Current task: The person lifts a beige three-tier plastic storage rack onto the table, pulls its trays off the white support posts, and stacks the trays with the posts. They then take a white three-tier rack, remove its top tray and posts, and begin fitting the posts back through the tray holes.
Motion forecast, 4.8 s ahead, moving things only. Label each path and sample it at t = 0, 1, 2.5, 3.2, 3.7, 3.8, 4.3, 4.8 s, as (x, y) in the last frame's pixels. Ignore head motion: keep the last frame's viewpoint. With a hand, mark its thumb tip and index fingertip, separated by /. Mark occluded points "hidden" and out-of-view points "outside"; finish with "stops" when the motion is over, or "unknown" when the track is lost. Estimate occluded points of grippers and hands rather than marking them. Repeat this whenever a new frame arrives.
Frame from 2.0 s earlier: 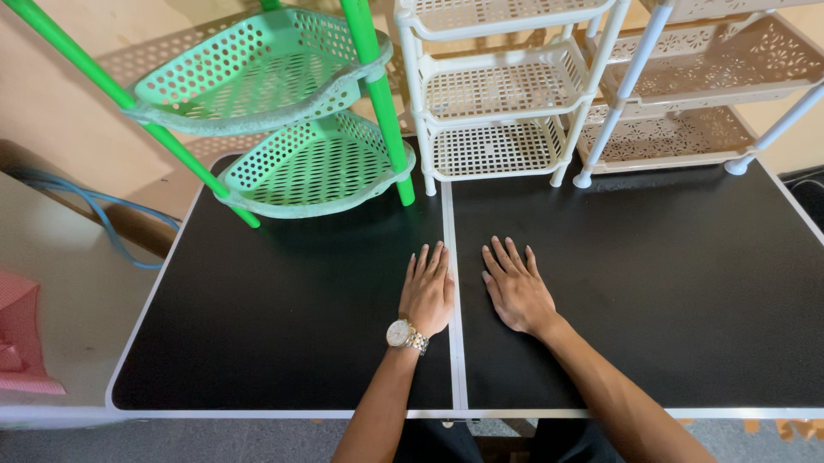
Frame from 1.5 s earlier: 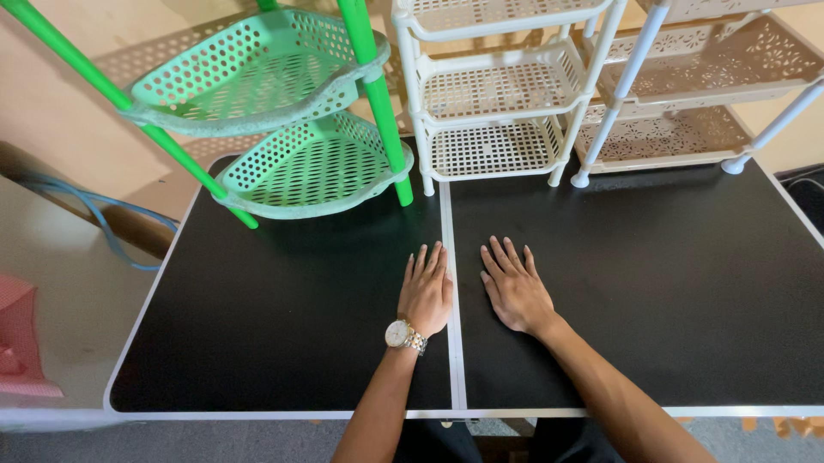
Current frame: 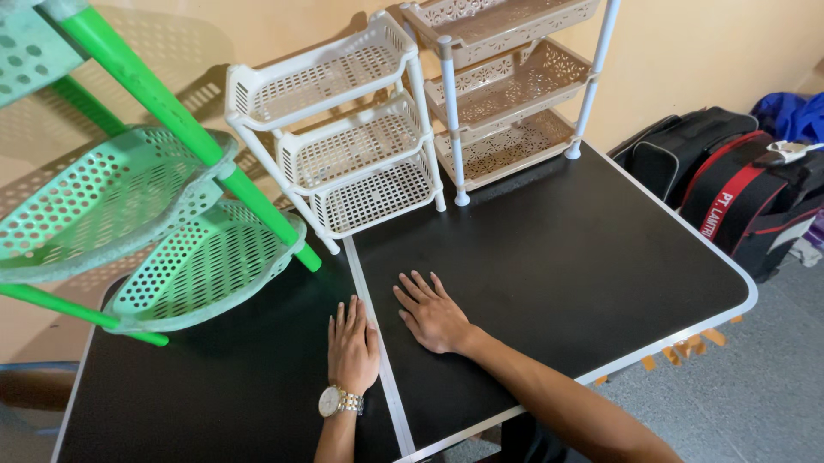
beige plastic storage rack: (507, 103) (507, 103) (507, 103) (507, 103) (507, 103) (507, 103) (528, 101) (562, 192)
beige perforated tray: (505, 18) (505, 18) (505, 18) (505, 18) (505, 18) (505, 18) (530, 15) (584, 85)
white support post: (605, 36) (605, 36) (605, 36) (605, 36) (605, 36) (605, 36) (638, 27) (717, 129)
white support post: (449, 93) (449, 93) (449, 93) (449, 93) (449, 93) (449, 93) (458, 96) (461, 188)
left hand: (369, 324)/(357, 300) (368, 329)/(355, 304) (364, 336)/(350, 312) (365, 332)/(353, 304) (409, 293)/(390, 266) (455, 255)/(430, 217) (500, 136)/(454, 108) (501, 238)/(456, 194)
right hand: (403, 316)/(397, 287) (402, 320)/(396, 291) (403, 324)/(395, 295) (398, 321)/(393, 293) (544, 151)/(544, 137) (580, 117)/(597, 96) (607, 73)/(617, 66) (665, 180)/(679, 174)

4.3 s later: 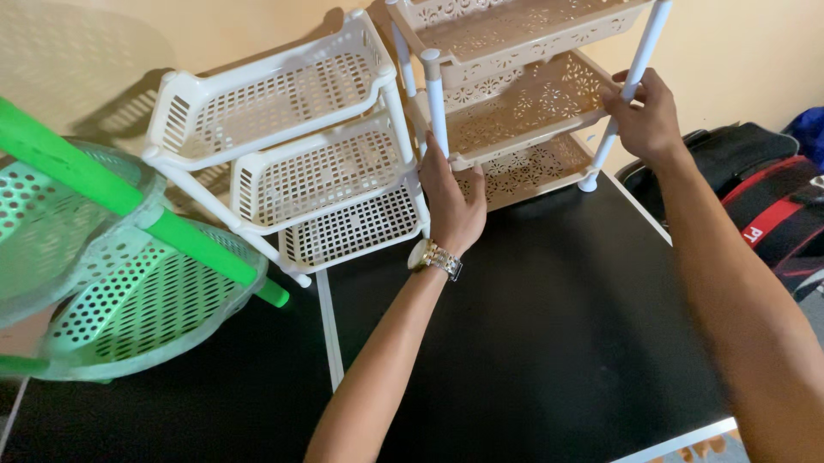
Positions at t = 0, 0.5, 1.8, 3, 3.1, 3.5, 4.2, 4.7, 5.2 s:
beige plastic storage rack: (518, 122) (550, 245) (341, 353) (291, 403) (294, 401) (294, 408) (294, 416) (288, 425) (307, 406)
beige perforated tray: (521, 26) (581, 130) (308, 243) (263, 270) (264, 269) (263, 268) (265, 265) (274, 255) (275, 268)
white support post: (648, 45) (741, 188) (470, 278) (427, 296) (427, 295) hidden hidden (436, 292) (447, 288)
white support post: (436, 116) (431, 240) (186, 407) outside outside outside outside outside outside
left hand: (481, 169)/(429, 134) (473, 315)/(422, 254) (206, 450)/(162, 415) outside/(60, 443) outside/(63, 446) outside/(67, 452) (71, 462)/(43, 437) outside (55, 337)/(62, 292)
right hand: (608, 95)/(620, 87) (672, 239)/(689, 231) (439, 334)/(449, 313) (413, 273)/(416, 263) (414, 268)/(413, 250) (409, 268)/(405, 230) (409, 273)/(407, 233) (455, 202)/(436, 185) (372, 215)/(335, 161)

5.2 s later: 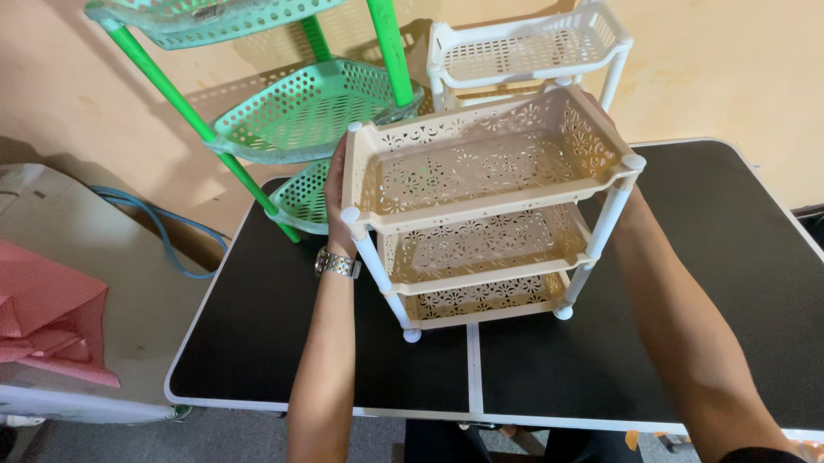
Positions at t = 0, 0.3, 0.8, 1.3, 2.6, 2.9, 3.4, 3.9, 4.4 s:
left hand: (343, 161)/(352, 135) (350, 143)/(361, 126) (348, 137)/(373, 128) (354, 146)/(374, 135) (354, 161)/(371, 150) (355, 164)/(369, 153) (353, 163)/(367, 151) (364, 160)/(375, 148) (352, 142)/(364, 130)
right hand: (597, 124)/(564, 90) (576, 113)/(560, 89) (577, 127)/(557, 102) (584, 127)/(561, 105) (575, 118)/(549, 102) (578, 114)/(550, 102) (578, 108)/(548, 99) (581, 103)/(546, 97) (604, 107)/(566, 104)

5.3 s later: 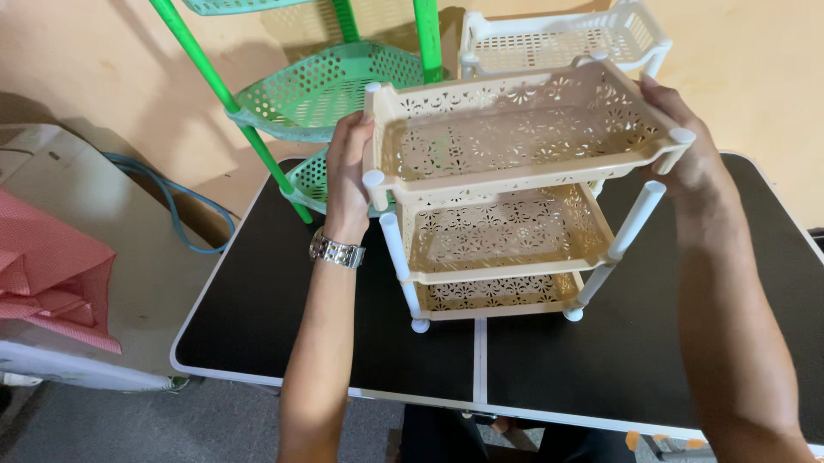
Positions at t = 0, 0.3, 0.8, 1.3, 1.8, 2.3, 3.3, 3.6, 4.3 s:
beige plastic storage rack: (502, 250) (502, 250) (502, 250) (502, 250) (502, 250) (502, 250) (445, 260) stops
beige perforated tray: (521, 132) (554, 119) outside (774, 294) (711, 304) (712, 306) (727, 307) stops
white support post: (636, 220) (636, 220) (636, 220) (636, 220) (636, 220) (636, 220) (564, 236) (560, 239) (580, 231)
left hand: (363, 127)/(375, 115) (383, 97)/(405, 98) (648, 167)/(631, 105) (646, 283)/(630, 245) (615, 295)/(601, 265) (642, 339)/(599, 286) (539, 290)/(519, 274) (548, 290)/(533, 277) (551, 288)/(538, 272)
right hand: (656, 81)/(618, 85) (715, 64)/(681, 65) outside outside outside outside (579, 215)/(555, 216) (590, 203)/(556, 238) (565, 216)/(567, 215)

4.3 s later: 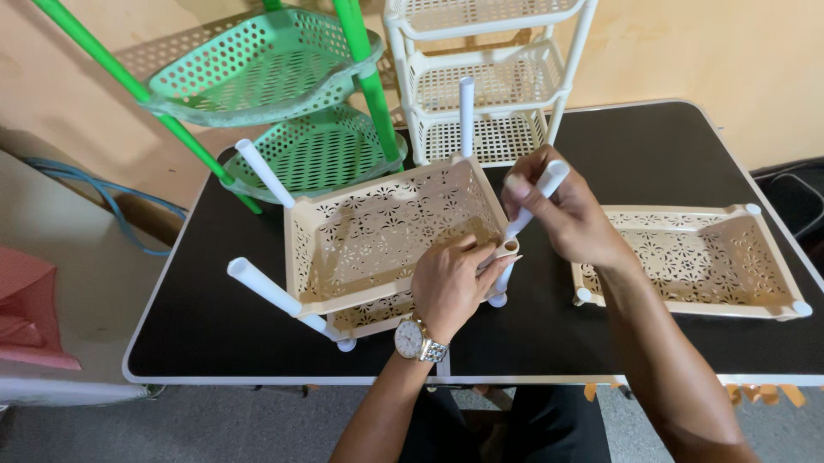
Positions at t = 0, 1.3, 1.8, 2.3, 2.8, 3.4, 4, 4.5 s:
beige plastic storage rack: (397, 244) (393, 249) (407, 246) (407, 240) (394, 247) (405, 240) (405, 240) (432, 235)
white support post: (536, 199) (597, 258) (596, 256) stops
white support post: (466, 117) (466, 117) (476, 119) (481, 115) (613, 94) (611, 258) (608, 252) (608, 252)
white support post: (265, 287) (265, 287) (265, 287) (265, 287) (265, 287) (265, 287) (265, 287) (291, 278)
left hand: (513, 260)/(499, 244) (514, 266)/(494, 235) (497, 213)/(445, 150) (496, 230)/(454, 154) (491, 222)/(455, 152) (479, 254)/(448, 171) (345, 309)/(290, 274) (349, 287)/(328, 270)
right hand: (517, 186)/(520, 184) (597, 221)/(617, 219) (491, 81)/(473, 81) (457, 72)/(476, 102) (616, 48)/(606, 54) (618, 223)/(627, 228) (461, 235)/(454, 202) (249, 276)/(288, 287)

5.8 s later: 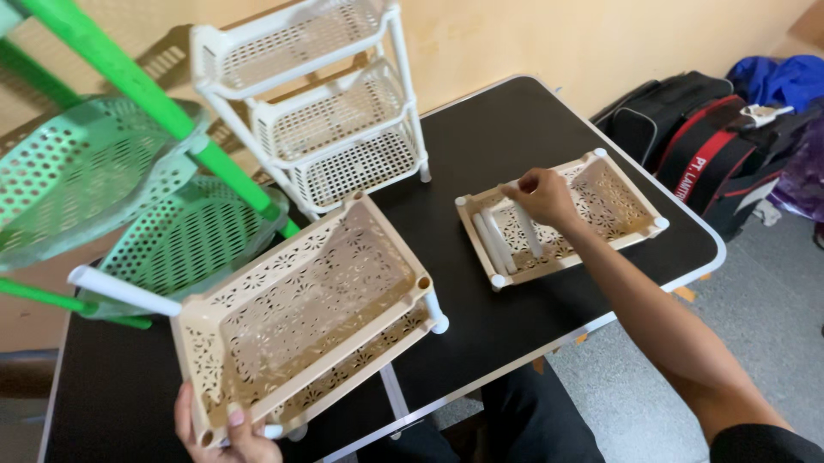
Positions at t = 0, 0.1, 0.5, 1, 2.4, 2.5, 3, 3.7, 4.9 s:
beige plastic storage rack: (309, 322) (309, 321) (312, 322) (337, 303) (351, 298) (340, 308) (307, 325) (319, 315) (335, 301)
white support post: (527, 225) (520, 230) (512, 238) stops
white support post: (125, 292) (125, 292) (125, 292) (125, 292) (202, 125) (320, 98) (531, 228) (524, 233) (524, 233)
left hand: (237, 407)/(182, 387) (237, 407)/(181, 389) (190, 419)/(168, 399) (192, 350)/(178, 313) (209, 335)/(193, 291) (205, 342)/(192, 292) (169, 366)/(186, 319) (204, 442)/(206, 412) (250, 423)/(246, 405)
right hand: (503, 189)/(519, 190) (501, 198)/(516, 203) (501, 204)/(511, 217) (238, 245)/(236, 209) (167, 73)/(142, 49) (310, 73)/(299, 57) (515, 210)/(532, 205) (506, 212)/(507, 198) (441, 288)/(438, 258)

